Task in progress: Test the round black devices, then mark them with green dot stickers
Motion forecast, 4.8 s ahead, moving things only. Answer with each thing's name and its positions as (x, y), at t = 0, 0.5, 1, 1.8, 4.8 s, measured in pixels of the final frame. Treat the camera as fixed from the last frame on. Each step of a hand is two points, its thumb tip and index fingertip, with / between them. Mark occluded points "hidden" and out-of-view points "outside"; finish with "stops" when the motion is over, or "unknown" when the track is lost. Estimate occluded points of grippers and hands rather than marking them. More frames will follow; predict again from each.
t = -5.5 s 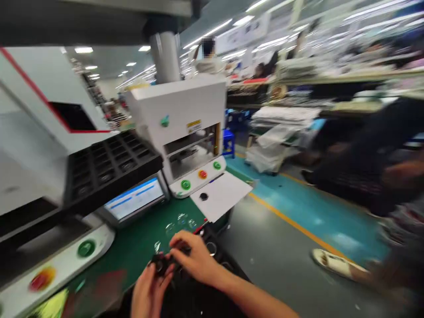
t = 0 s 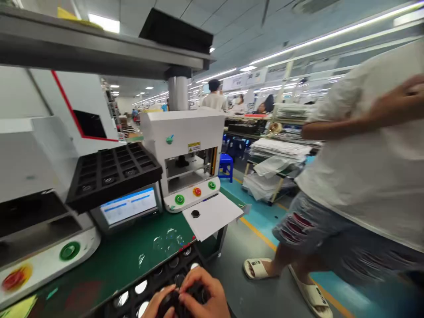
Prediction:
round black watch body: (172, 303) (161, 305) (124, 302) (135, 287) hidden
clear protective film: (180, 240) (180, 240) (174, 242) (155, 292) hidden
right hand: (176, 297)/(180, 293) (182, 311)/outside (172, 243)/(174, 237) (162, 287)/(172, 270) (179, 301)/(177, 251)

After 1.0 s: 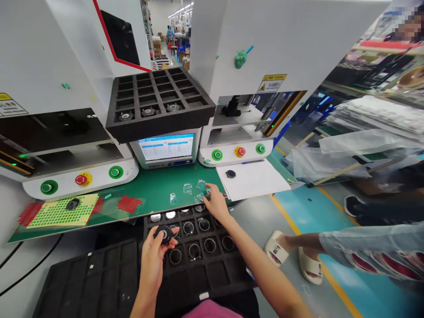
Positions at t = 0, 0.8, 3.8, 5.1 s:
round black watch body: (164, 234) (182, 229) hidden hidden
round black watch body: hidden hidden (218, 242) (224, 268)
clear protective film: (204, 190) (194, 236) hidden hidden
left hand: (167, 229)/(167, 230) (185, 227)/(184, 227) (216, 250)/(215, 242) (225, 275)/(231, 267)
right hand: (202, 189)/(204, 185) (200, 232)/(209, 220) (231, 266)/(223, 208) (239, 270)/(234, 263)

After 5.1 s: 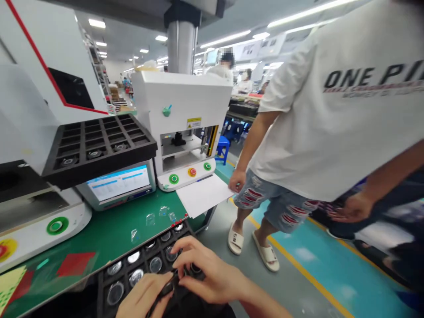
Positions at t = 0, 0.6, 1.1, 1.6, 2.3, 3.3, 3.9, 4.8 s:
round black watch body: (170, 284) (164, 291) (160, 299) (153, 309) (147, 313) (93, 306) (104, 298) (139, 269)
clear protective film: (134, 235) (134, 235) (134, 235) (134, 235) (134, 235) (137, 238) (136, 263) (152, 272)
right hand: (184, 282)/(173, 273) (178, 281)/(177, 277) (179, 284)/(176, 288) (174, 294)/(168, 298) (171, 297)/(161, 300) (126, 237)/(124, 230) (134, 247)/(134, 230) (156, 255)/(161, 238)

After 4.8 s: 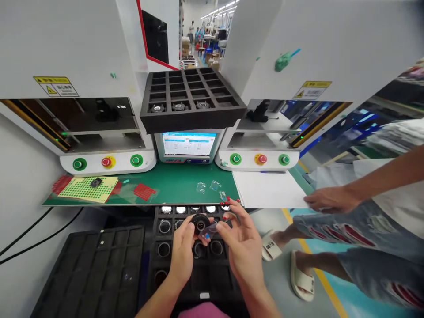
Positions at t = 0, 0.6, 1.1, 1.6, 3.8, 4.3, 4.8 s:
round black watch body: (200, 224) (203, 228) (201, 231) (182, 279) hidden hidden (190, 284)
round black watch body: hidden hidden hidden outside hidden hidden (128, 267)
left hand: (195, 220)/(208, 219) (211, 230)/(210, 223) (202, 229)/(208, 231) (181, 280)/(186, 276) unknown
right hand: (221, 223)/(229, 210) (215, 224)/(225, 213) (233, 216)/(241, 208) (249, 236)/(255, 236) outside unknown

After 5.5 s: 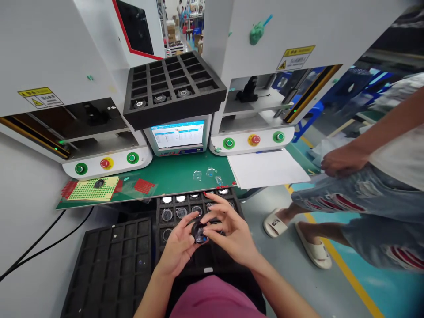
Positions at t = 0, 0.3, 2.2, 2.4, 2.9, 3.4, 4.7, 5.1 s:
round black watch body: (198, 231) (181, 223) (197, 244) (192, 246) (201, 241) (204, 241) (196, 247) (197, 246)
clear protective film: (201, 234) (196, 176) (185, 184) stops
left hand: (196, 234)/(196, 211) (178, 226)/(181, 211) unknown
right hand: (208, 230)/(213, 211) (193, 179)/(196, 171) (199, 221)/(210, 207) (201, 224)/(214, 208) (209, 222)/(220, 213) (212, 242)/(216, 222) (207, 246)/(217, 220) (206, 251)/(212, 218)

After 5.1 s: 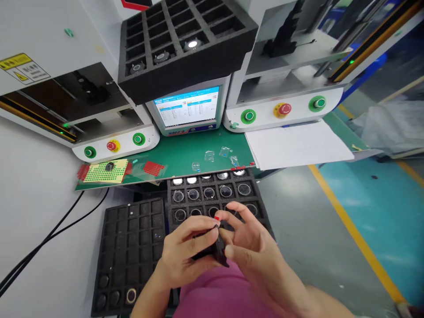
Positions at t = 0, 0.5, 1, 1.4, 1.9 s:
round black watch body: (213, 247) (205, 218) (205, 222) (210, 224) (216, 223)
left hand: (221, 262)/(221, 232) (196, 215)/(212, 203) (213, 213)/(216, 219) (217, 222)/(226, 223) (221, 223)/(231, 223)
right hand: (223, 248)/(230, 207) (253, 217)/(249, 195) (216, 213)/(217, 199) (211, 217)/(218, 199) (219, 214)/(219, 203)

